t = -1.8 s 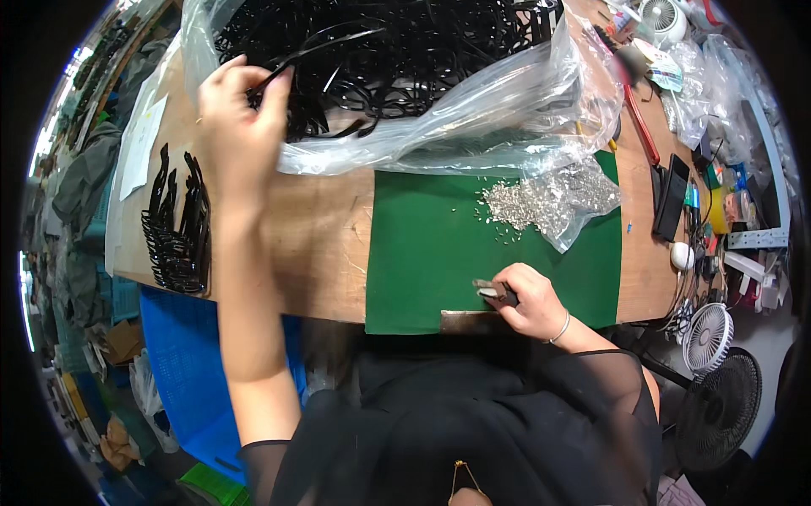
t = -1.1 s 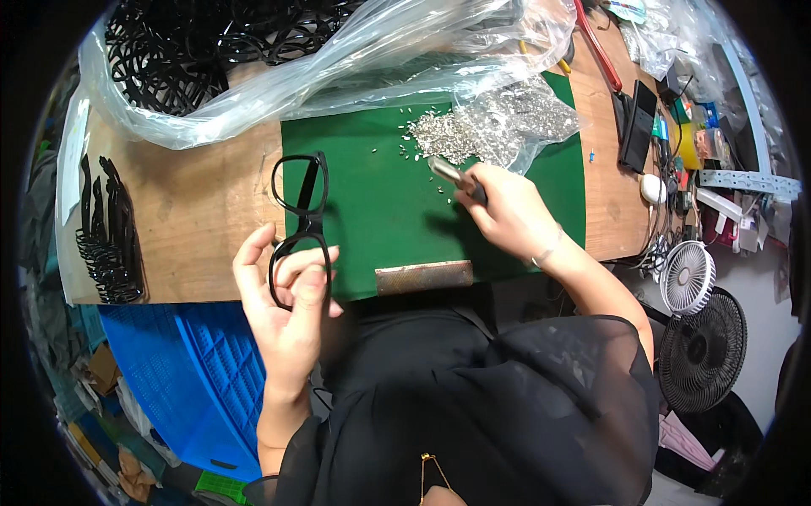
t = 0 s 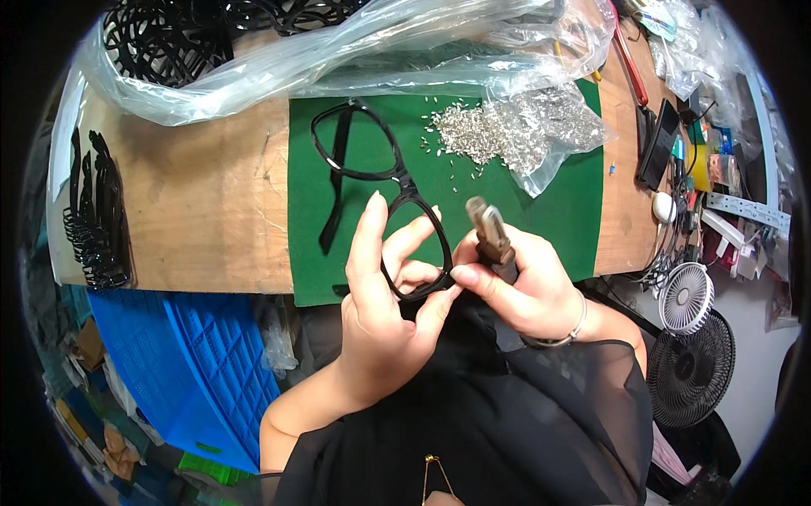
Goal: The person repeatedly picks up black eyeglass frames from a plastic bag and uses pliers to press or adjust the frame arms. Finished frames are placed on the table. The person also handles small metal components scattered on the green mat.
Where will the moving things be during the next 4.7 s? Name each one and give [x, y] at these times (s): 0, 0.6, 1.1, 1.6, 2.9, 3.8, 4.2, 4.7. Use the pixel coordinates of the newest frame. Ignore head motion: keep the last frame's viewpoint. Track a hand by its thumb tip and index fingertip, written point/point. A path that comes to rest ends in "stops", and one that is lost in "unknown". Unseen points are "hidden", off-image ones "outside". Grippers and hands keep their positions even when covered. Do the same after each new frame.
metal pliers with dark handles: [492, 237] [475, 238] [465, 240] [448, 308] [464, 191] [478, 223] [503, 235] [451, 325]
black eyeglass frame: [400, 185] [405, 187] [401, 196] [395, 211] [395, 313] [430, 314] [404, 335] [396, 366]
left hand: [452, 289]/[375, 199] [451, 287]/[379, 197] [448, 308]/[370, 207] [431, 320]/[364, 213] [409, 305]/[411, 305] [455, 320]/[429, 264] [433, 356]/[423, 287] [417, 375]/[422, 335]
right hand: [455, 277]/[461, 268] [445, 281]/[443, 267] [443, 289]/[439, 290] [453, 332]/[460, 306] [463, 212]/[469, 197] [437, 259]/[439, 251] [455, 287]/[453, 255] [457, 327]/[448, 300]

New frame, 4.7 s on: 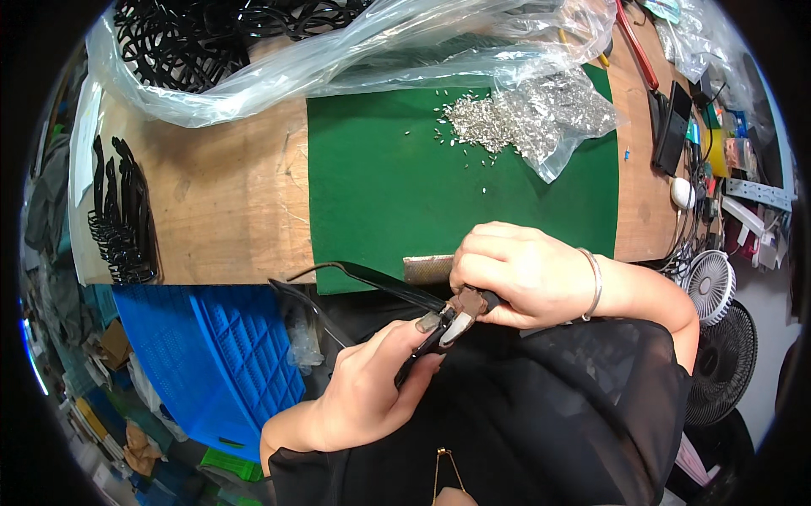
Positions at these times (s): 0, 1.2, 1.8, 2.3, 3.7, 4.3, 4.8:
metal pliers with dark handles: [466, 307] [461, 238] [457, 246] [468, 205] [519, 219] [504, 213] [472, 290]
black eyeglass frame: [412, 348] [256, 242] stops
black eyeglass frame: hidden hidden [296, 33] [272, 204] [427, 171] [421, 169] [404, 191]
left hand: [433, 359]/[437, 317] [292, 78]/[280, 71] [274, 12]/[293, 20] [216, 198]/[195, 125] [474, 275]/[404, 180] [475, 270]/[395, 179] [453, 307]/[374, 192]
right hand: [472, 311]/[462, 282] [462, 250]/[460, 232] [464, 253]/[456, 239] [485, 218]/[478, 177] [492, 246]/[495, 230] [472, 256]/[464, 238] [475, 323]/[475, 295]

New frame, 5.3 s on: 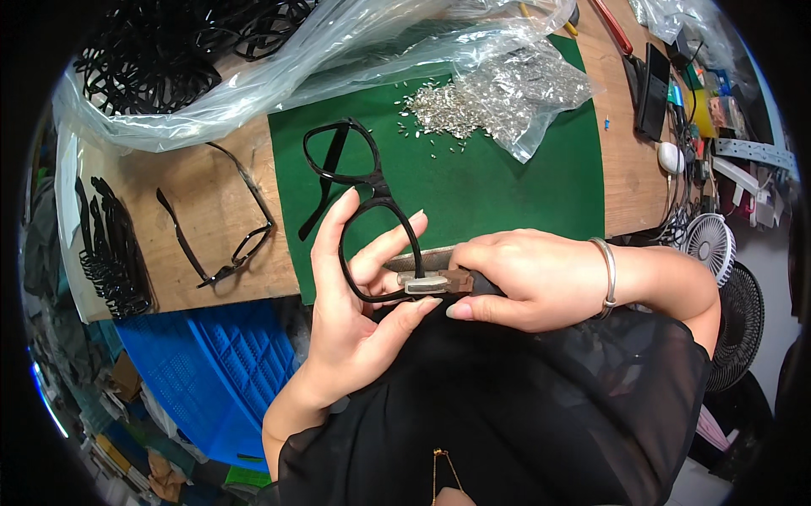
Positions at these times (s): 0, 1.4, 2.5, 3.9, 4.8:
metal pliers with dark handles: [451, 282] [424, 147] [455, 287] [438, 235] [437, 235]
black eyeglass frame: [376, 191] [406, 298] [393, 344] [237, 241] [236, 234]
left hand: [427, 303]/[346, 193] [433, 310]/[422, 283] [420, 351]/[411, 302] [262, 220]/[247, 219] [243, 21]/[230, 14]
right hand: [458, 314]/[467, 283] [438, 167]/[449, 154] [456, 308]/[447, 280] [440, 253]/[435, 231] [441, 248]/[438, 227]

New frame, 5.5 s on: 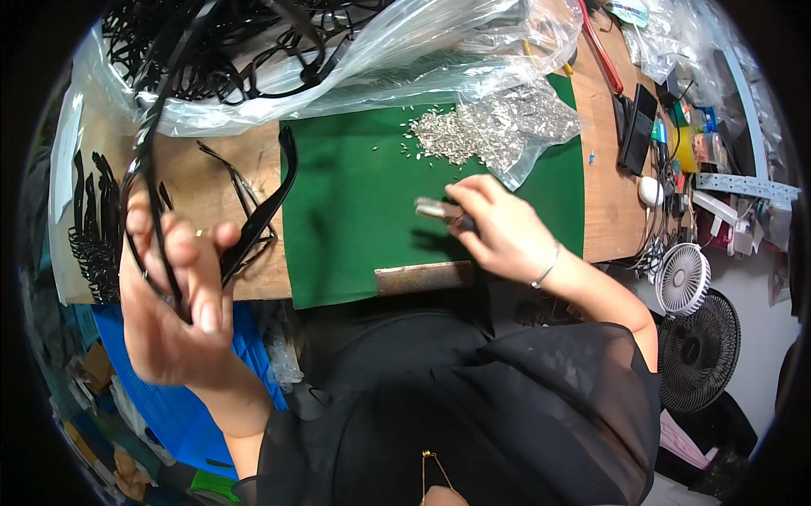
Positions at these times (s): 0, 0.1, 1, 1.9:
metal pliers with dark handles: [452, 214] [472, 187] [430, 198] [465, 231]
black eyeglass frame: [144, 145] [127, 156] [392, 209] [390, 188]
left hand: [137, 292]/[151, 187] [168, 357]/[149, 201] [431, 312]/[353, 211] [441, 302]/[352, 202]
right hand: [462, 225]/[461, 191] [471, 209]/[474, 187] [447, 208]/[450, 197] [441, 284]/[436, 277]

